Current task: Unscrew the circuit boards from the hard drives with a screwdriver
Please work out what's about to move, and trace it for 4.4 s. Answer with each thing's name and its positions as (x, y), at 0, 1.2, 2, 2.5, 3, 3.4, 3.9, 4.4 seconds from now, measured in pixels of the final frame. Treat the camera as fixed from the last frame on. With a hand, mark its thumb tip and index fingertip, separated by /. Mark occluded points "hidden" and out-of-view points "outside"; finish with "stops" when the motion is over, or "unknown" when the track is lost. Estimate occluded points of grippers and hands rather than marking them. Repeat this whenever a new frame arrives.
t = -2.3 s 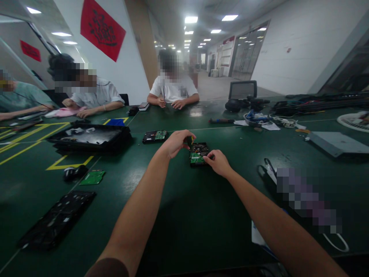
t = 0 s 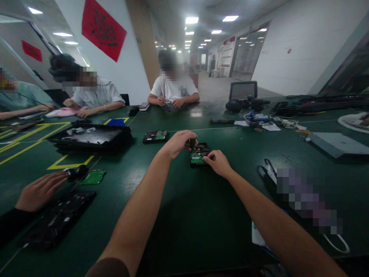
left hand: (195, 135)/(197, 138) (191, 130)/(195, 137) (191, 130)/(193, 132) (191, 131)/(192, 134) (187, 131)/(188, 133) (188, 131)/(189, 131) (192, 128)/(189, 135) (191, 126)/(192, 134)

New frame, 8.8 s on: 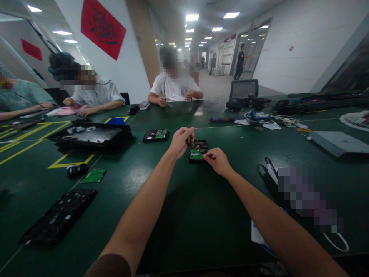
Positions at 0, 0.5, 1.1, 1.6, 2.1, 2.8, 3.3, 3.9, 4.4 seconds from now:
left hand: (195, 127)/(190, 135) (188, 120)/(193, 131) (188, 122)/(189, 132) (191, 123)/(190, 133) (191, 123)/(191, 132) (193, 125)/(191, 133) (191, 124)/(191, 133) (195, 128)/(194, 132) (190, 125)/(191, 132)

